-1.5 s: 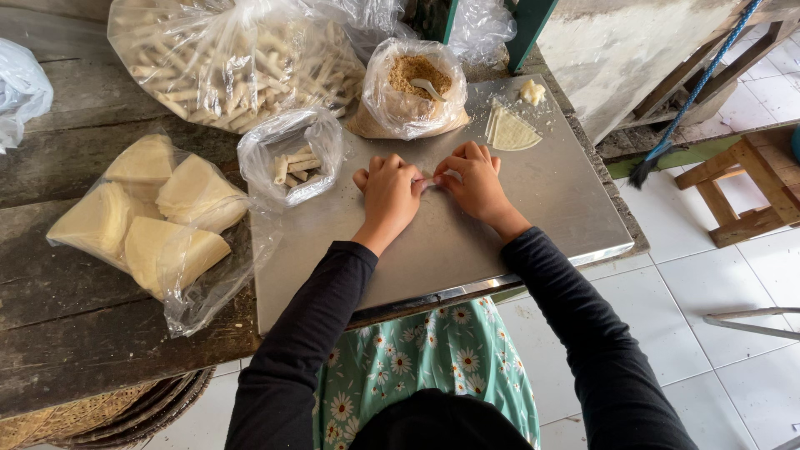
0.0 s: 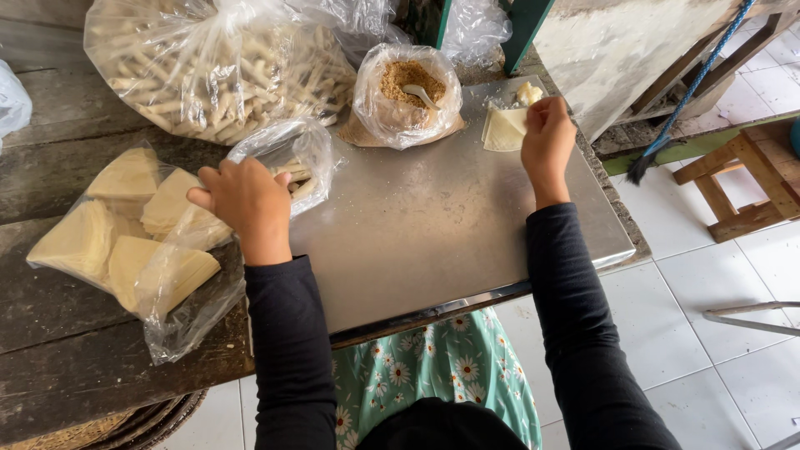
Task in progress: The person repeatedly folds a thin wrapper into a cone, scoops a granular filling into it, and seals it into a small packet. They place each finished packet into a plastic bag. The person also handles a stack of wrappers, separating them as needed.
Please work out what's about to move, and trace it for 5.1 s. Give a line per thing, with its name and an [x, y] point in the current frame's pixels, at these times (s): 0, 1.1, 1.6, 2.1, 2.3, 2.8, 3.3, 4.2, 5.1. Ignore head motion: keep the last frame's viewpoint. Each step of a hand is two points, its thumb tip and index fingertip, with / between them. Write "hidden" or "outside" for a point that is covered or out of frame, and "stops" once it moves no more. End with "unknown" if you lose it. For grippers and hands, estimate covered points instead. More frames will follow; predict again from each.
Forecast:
small cream plastic spoon: [418, 94] [420, 74] [436, 77] [442, 80] [469, 109] [445, 196] [454, 209] [419, 91] [419, 91]
thin triangular pastry wrapper: [510, 124] [429, 197] [429, 201] [432, 202] [432, 202] [435, 200] [432, 200] [435, 200] [422, 198]
left hand: [284, 174]/[259, 184] [413, 202]/[404, 195] [411, 202]/[405, 191] [413, 204]/[406, 192] [411, 206]/[406, 193] [410, 206]/[407, 192] [409, 202]/[406, 191] [419, 204]/[412, 191] [422, 202]/[415, 191]
right hand: [534, 112]/[533, 112] [422, 69]/[421, 67] [474, 55]/[458, 61] [484, 63]/[470, 67] [518, 99]/[502, 103] [483, 193]/[472, 191] [484, 228]/[473, 221] [452, 169]/[454, 159] [435, 200]/[433, 193]

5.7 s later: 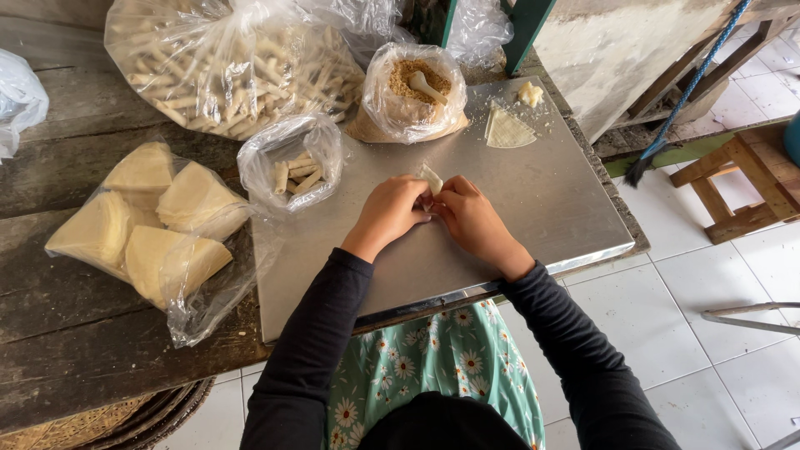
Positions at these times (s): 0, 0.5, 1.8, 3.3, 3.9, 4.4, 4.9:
thin triangular pastry wrapper: [430, 186] [428, 187] [429, 189] [428, 175] [366, 140] hidden hidden
thin triangular pastry wrapper: [508, 129] [508, 129] [508, 129] [508, 129] [517, 124] [507, 118] [437, 186]
left hand: [430, 214]/[424, 201] [425, 196]/[419, 191] [425, 188]/[417, 189] [417, 163]/[405, 153] [372, 144]/[361, 154] [351, 124]/[336, 112] [421, 181]/[408, 185]
right hand: [437, 210]/[434, 205] [436, 191]/[436, 192] [437, 186]/[442, 184] [423, 164]/[439, 156] [492, 154]/[499, 140] [508, 117]/[509, 118] [438, 165]/[453, 145]

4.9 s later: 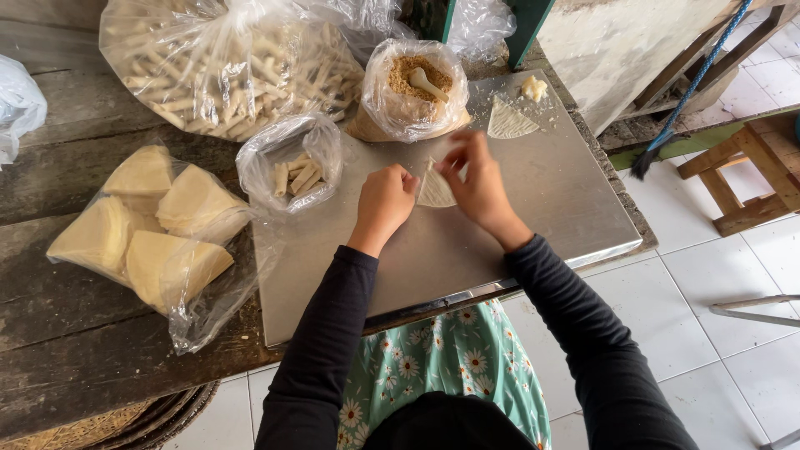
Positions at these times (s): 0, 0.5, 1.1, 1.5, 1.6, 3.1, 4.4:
small cream plastic spoon: [426, 84] [422, 77] [436, 68] [462, 79] [474, 98] [469, 131] [427, 89]
left hand: [421, 180]/[407, 183] [423, 195]/[411, 194] [416, 190]/[413, 185] [411, 188]/[413, 183] [412, 188]/[413, 183] [423, 186]/[419, 185] [437, 201]/[431, 194]
right hand: [437, 163]/[453, 142] [430, 91]/[431, 75] [465, 35]/[456, 53] [511, 59]/[497, 73] [520, 77]/[506, 89] [493, 150]/[493, 143] [447, 195]/[444, 181]

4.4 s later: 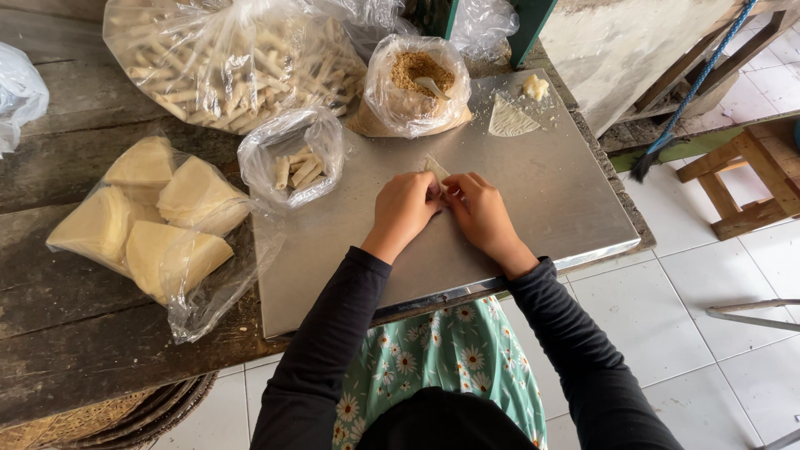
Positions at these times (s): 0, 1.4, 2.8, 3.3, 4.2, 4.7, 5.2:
thin triangular pastry wrapper: [438, 179] [430, 184] [438, 185] [435, 180] [346, 140] hidden hidden
thin triangular pastry wrapper: [510, 119] [510, 119] [510, 119] [510, 119] [507, 120] [518, 109] [443, 180]
left hand: [440, 201]/[433, 194] [435, 188]/[424, 187] [433, 184]/[430, 181] [426, 173]/[419, 169] [347, 142]/[334, 160] [327, 129]/[302, 124] [427, 182]/[414, 183]
right hand: [449, 195]/[447, 182] [438, 185]/[451, 181] [447, 187]/[445, 179] [440, 174]/[449, 166] [502, 118]/[505, 116] [529, 101]/[533, 101] [447, 176]/[447, 174]

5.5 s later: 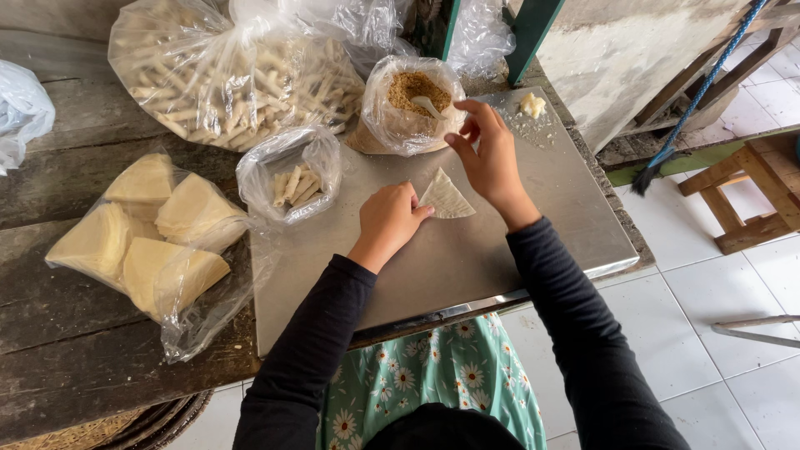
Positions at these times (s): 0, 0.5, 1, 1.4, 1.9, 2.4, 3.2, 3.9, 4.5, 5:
small cream plastic spoon: [426, 105] [421, 86] [441, 86] [467, 97] [462, 196] [443, 215] [450, 100] [420, 102] stops
left hand: [432, 210]/[411, 208] [425, 209]/[417, 208] [428, 205]/[419, 196] [424, 203]/[420, 206] [423, 209]/[420, 203] [423, 210]/[420, 202] [445, 216]/[420, 188] [430, 201]/[428, 189] [429, 208]/[431, 202] [432, 201]/[427, 192]
right hand: [448, 136]/[458, 107] [422, 85]/[418, 76] [465, 63]/[454, 69] [511, 86]/[495, 90] [501, 187]/[487, 187] [459, 247]/[448, 234] [470, 131]/[465, 124] [470, 212]/[479, 204] [466, 208]/[470, 207] [453, 214]/[450, 198]

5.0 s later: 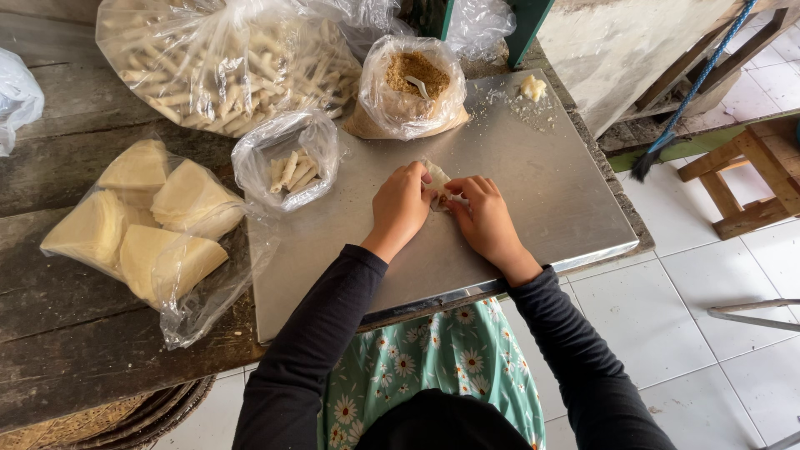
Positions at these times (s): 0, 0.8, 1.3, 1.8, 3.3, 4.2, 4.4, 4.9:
thin triangular pastry wrapper: [436, 185] [434, 183] [436, 185] [433, 190] [431, 176] stops
left hand: [431, 189]/[425, 180] [430, 193]/[428, 190] [434, 192]/[426, 188] [430, 194]/[426, 196] [429, 176]/[425, 174] [426, 176]/[414, 167] [424, 166]/[412, 155] [436, 180]/[424, 171]
right hand: [452, 202]/[449, 186] [443, 210]/[440, 196] [438, 189]/[446, 182] [443, 197]/[444, 191] [438, 173]/[442, 167] [436, 167]/[437, 158] [437, 156]/[441, 146] [445, 133]/[446, 140]

